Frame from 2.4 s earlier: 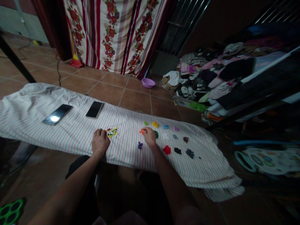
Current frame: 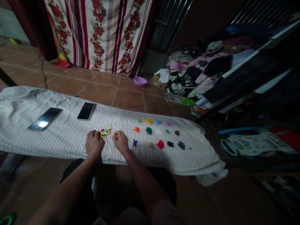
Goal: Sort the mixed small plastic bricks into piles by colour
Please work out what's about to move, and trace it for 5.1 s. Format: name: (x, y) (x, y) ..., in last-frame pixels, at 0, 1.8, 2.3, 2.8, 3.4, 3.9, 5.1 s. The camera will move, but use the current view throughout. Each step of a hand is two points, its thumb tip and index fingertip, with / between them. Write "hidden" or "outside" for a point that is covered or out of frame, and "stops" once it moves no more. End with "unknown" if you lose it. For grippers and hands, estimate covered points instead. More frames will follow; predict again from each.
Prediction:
small yellow brick: (114, 134) hidden (152, 123) hidden hidden hidden hidden
small white brick: hidden hidden hidden hidden hidden (111, 137) (118, 150)
left hand: (99, 136)/(101, 135) (100, 136)/(101, 134) (100, 136)/(100, 134) (99, 136)/(101, 134) (99, 136)/(100, 134) (99, 137)/(101, 134) (108, 154)/(103, 143)

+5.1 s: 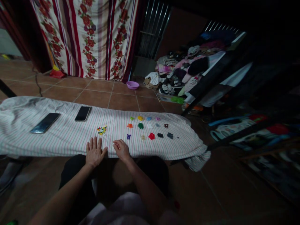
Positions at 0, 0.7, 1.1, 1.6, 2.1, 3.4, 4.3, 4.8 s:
small white brick: (113, 143) (151, 132) (154, 127) (152, 125) (147, 125) hidden hidden hidden
small white brick: hidden hidden hidden hidden hidden (104, 135) (110, 132) (124, 128)
left hand: (105, 148)/(100, 139) (106, 152)/(101, 142) (106, 151)/(101, 142) (107, 152)/(101, 142) (107, 151)/(101, 142) (95, 133)/(95, 130) stops
right hand: (115, 145)/(113, 143) (152, 134)/(150, 131) (155, 129)/(153, 127) (153, 126)/(150, 126) (149, 126)/(146, 125) (106, 135)/(105, 134) (113, 135)/(109, 133) (126, 130)/(123, 129)

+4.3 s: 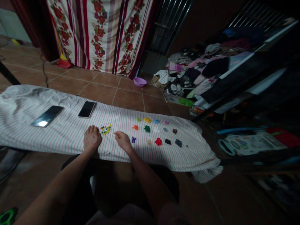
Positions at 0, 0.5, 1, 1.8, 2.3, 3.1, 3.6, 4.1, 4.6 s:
small white brick: (114, 133) (129, 130) (147, 130) (161, 130) (158, 128) hidden hidden hidden hidden
right hand: (117, 136)/(113, 134) (131, 133)/(128, 131) (148, 132)/(146, 129) (162, 132)/(161, 130) (160, 130)/(157, 129) (136, 128)/(133, 127) (110, 132)/(107, 130) stops

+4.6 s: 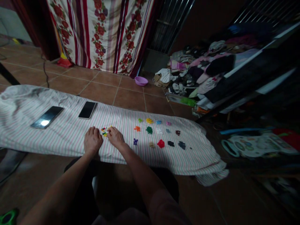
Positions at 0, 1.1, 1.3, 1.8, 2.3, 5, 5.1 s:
small white brick: (107, 131) (139, 131) (147, 130) (162, 130) (162, 130) hidden hidden
right hand: (109, 133)/(107, 132) (141, 134)/(138, 132) (148, 133)/(145, 131) (165, 133)/(161, 129) (165, 132)/(161, 128) (165, 131)/(162, 126) (164, 129)/(162, 125)

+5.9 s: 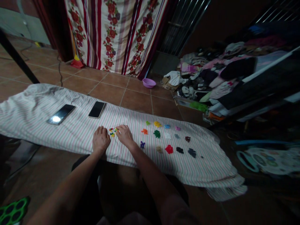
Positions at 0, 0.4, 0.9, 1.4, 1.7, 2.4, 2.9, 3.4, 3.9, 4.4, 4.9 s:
small white brick: hidden hidden (113, 127) (119, 128) (130, 128) (168, 134) (169, 134) hidden hidden hidden hidden
right hand: (117, 131)/(115, 129) (114, 128)/(112, 129) (114, 128)/(113, 127) (120, 130)/(118, 128) (130, 130)/(129, 129) (170, 136)/(167, 133) (172, 137)/(168, 133) (171, 138)/(166, 133) (166, 132)/(163, 128) (127, 135)/(123, 131) (120, 132)/(116, 130)

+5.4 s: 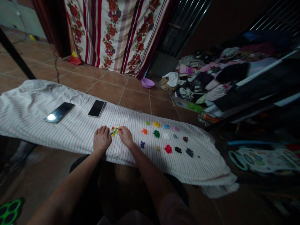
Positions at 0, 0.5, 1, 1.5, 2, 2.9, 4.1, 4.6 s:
small orange brick: (119, 129) (133, 127) (147, 132) (146, 132) (147, 132) hidden hidden hidden
small orange brick: hidden hidden hidden hidden hidden hidden (118, 128) (124, 133)
right hand: (120, 131)/(117, 131) (135, 130)/(132, 128) (149, 133)/(148, 132) (149, 133)/(146, 132) (149, 134)/(147, 132) (113, 129)/(109, 128) (118, 130)/(117, 129) (126, 135)/(123, 134)

